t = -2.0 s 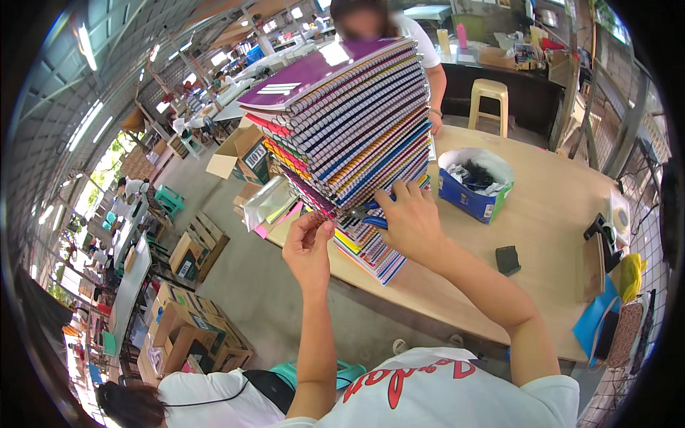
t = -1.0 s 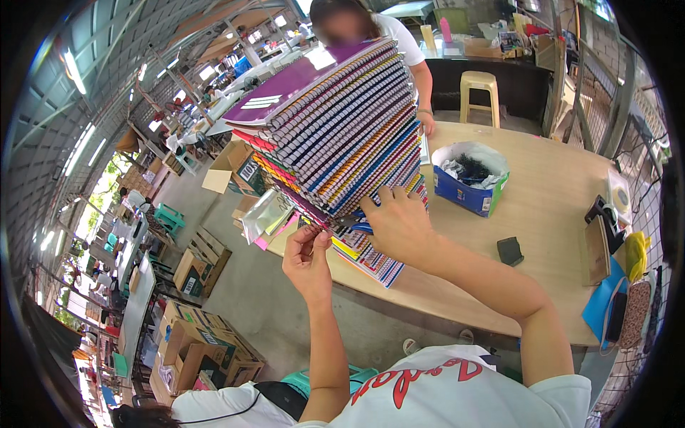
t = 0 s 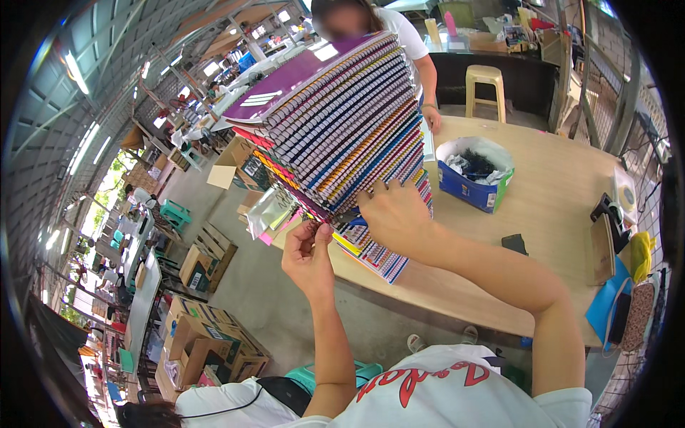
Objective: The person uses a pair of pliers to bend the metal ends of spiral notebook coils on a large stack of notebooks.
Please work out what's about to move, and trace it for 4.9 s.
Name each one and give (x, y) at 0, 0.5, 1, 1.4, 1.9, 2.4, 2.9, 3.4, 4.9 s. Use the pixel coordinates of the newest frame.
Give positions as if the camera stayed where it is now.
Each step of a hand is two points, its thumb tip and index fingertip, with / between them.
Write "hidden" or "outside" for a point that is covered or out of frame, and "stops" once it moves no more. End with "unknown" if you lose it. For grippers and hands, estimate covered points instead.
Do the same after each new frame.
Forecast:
blue-handled pliers: (350, 218) (369, 211) (366, 214) (367, 211) (362, 212) (358, 208) (354, 207) (358, 199) (355, 197)
bunch of black wire clippings: (311, 232) (311, 233) (311, 232) (312, 232) (309, 232) (307, 234) (307, 230) (307, 225) (302, 215)
left hand: (323, 225)/(315, 224) (323, 226)/(314, 222) (324, 226)/(312, 219) (325, 226)/(313, 219) (321, 225)/(310, 217) (319, 227)/(309, 219) (319, 223)/(311, 217) (318, 220)/(304, 207) (313, 211)/(304, 202)
right hand: (376, 215)/(375, 203) (391, 215)/(385, 193) (388, 214)/(384, 194) (388, 215)/(384, 194) (389, 217)/(387, 206) (380, 211)/(377, 192) (377, 209)/(374, 195) (381, 203)/(380, 182) (370, 209)/(375, 177)

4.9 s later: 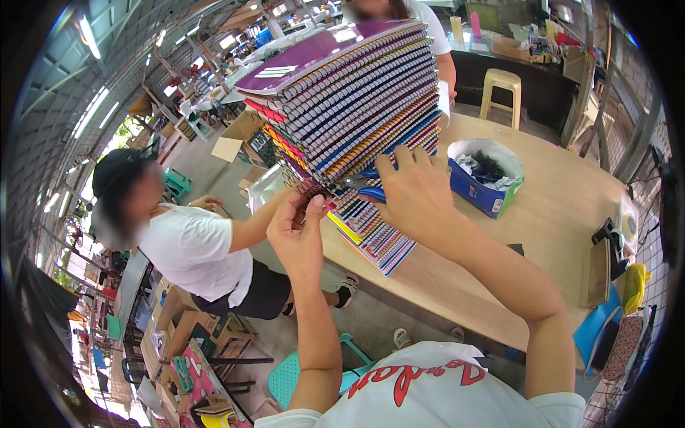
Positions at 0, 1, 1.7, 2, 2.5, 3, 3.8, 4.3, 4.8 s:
blue-handled pliers: (364, 184) (361, 180) (352, 174) (353, 173) (344, 167) (482, 147) (446, 186) (352, 158) (344, 158)
bunch of black wire clippings: (306, 197) (304, 196) (299, 191) (296, 188) (291, 181) (321, 218) (298, 192) (283, 174) (284, 169)
left hand: (318, 194)/(310, 184) (312, 192)/(308, 184) (306, 186)/(303, 179) (302, 184)/(301, 179) (298, 179)/(293, 169) (334, 219)/(331, 207) (318, 208)/(296, 202) (295, 162)/(291, 162) (294, 162)/(291, 162)
right hand: (377, 198)/(387, 167) (384, 184)/(386, 166) (374, 176)/(380, 158) (381, 176)/(381, 165) (367, 177)/(373, 151) (472, 153)/(483, 148) (445, 202)/(457, 173) (359, 176)/(374, 142) (361, 169)/(370, 146)

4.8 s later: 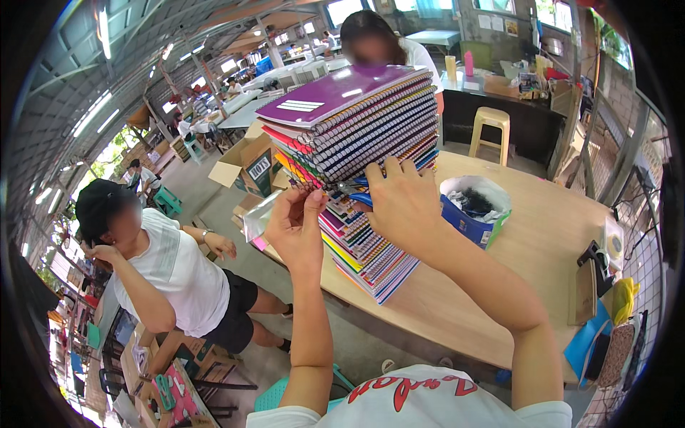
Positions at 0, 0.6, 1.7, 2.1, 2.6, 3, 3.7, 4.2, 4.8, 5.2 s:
blue-handled pliers: (356, 189) (370, 184) (364, 180) (360, 180) (359, 178) (356, 179) (356, 180) (354, 174) (357, 167) (350, 167)
bunch of black wire clippings: (303, 196) (304, 196) (300, 191) (299, 190) (299, 190) (298, 191) (300, 187) (299, 186) (294, 182) (295, 180)
left hand: (313, 190)/(309, 190) (312, 190)/(307, 187) (311, 181)/(304, 178) (309, 184)/(302, 177) (307, 181)/(303, 176) (307, 182)/(303, 177) (307, 183)/(304, 178) (308, 183)/(300, 173) (303, 179)/(295, 169) (303, 177)/(297, 167)
right hand: (370, 200)/(379, 180) (380, 198)/(391, 178) (371, 194)/(388, 170) (366, 196)/(383, 170) (366, 195)/(383, 169) (363, 198)/(382, 170) (375, 192)/(383, 173) (363, 186)/(380, 162) (371, 182)/(382, 161) (367, 179)/(375, 159)

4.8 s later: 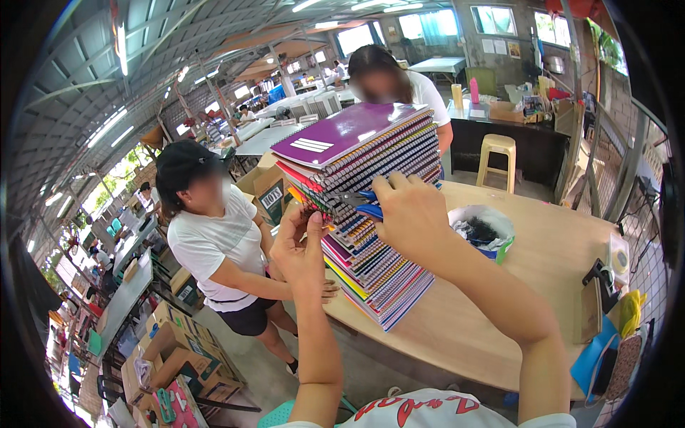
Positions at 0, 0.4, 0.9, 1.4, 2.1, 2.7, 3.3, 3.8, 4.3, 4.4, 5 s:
blue-handled pliers: (364, 202) (357, 203) (366, 193) (357, 192) (362, 186) (357, 187) (359, 175) (363, 173) (538, 316) (521, 329) (398, 213)
bunch of black wire clippings: (307, 215) (308, 213) (310, 202) (310, 199) (307, 196) (308, 193) (307, 192) (303, 193) (467, 230) (467, 215) hidden
left hand: (315, 213)/(308, 204) (315, 211)/(309, 202) (318, 201)/(305, 186) (318, 202)/(307, 190) (317, 195)/(305, 174) (316, 192)/(309, 178) (314, 191)/(309, 179) (312, 193)/(305, 180) (473, 231)/(472, 225) (477, 220)/(467, 209) (307, 153)/(312, 138)
right hand: (376, 216)/(386, 197) (372, 213)/(380, 195) (369, 207)/(389, 184) (364, 206)/(383, 186) (367, 201)/(386, 175) (377, 193)/(383, 183) (368, 189)/(385, 163) (388, 181)/(391, 172) (547, 306)/(533, 303) (535, 319)/(521, 316) (399, 235)/(409, 198)

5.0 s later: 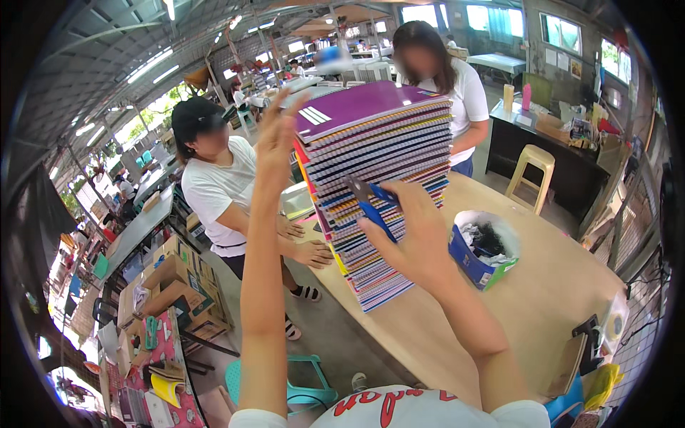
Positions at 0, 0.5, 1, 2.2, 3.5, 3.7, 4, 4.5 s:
blue-handled pliers: (371, 203) (338, 177) (340, 183) (337, 197) (342, 212) (339, 214) (344, 216) (349, 229)
left hand: (297, 125)/(309, 110) (305, 125)/(329, 120) stops
right hand: (367, 226)/(388, 190) (333, 194)/(356, 172) (330, 202)/(354, 184) (328, 209)/(344, 202) (330, 229)/(355, 214) (333, 225)/(351, 212) (333, 229)/(346, 221) (336, 232)/(354, 222)

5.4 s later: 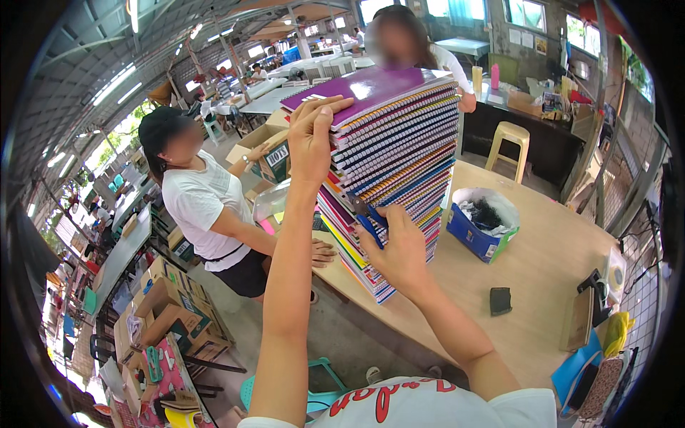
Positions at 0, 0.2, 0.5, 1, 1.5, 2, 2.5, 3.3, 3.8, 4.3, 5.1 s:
blue-handled pliers: (367, 216) (375, 228) (371, 222) (381, 226) (379, 228) (378, 237) (378, 239) (373, 245) (379, 257) (378, 255) (373, 254)
right hand: (360, 230)/(383, 216) (373, 217)/(369, 229) (365, 239)/(389, 219) (372, 244)/(392, 226) (372, 241)/(385, 232) (377, 239)/(376, 242) (372, 245)/(380, 242) (369, 251)/(377, 245) (378, 248)/(373, 254) (378, 252)/(378, 250) (364, 266)/(382, 251)

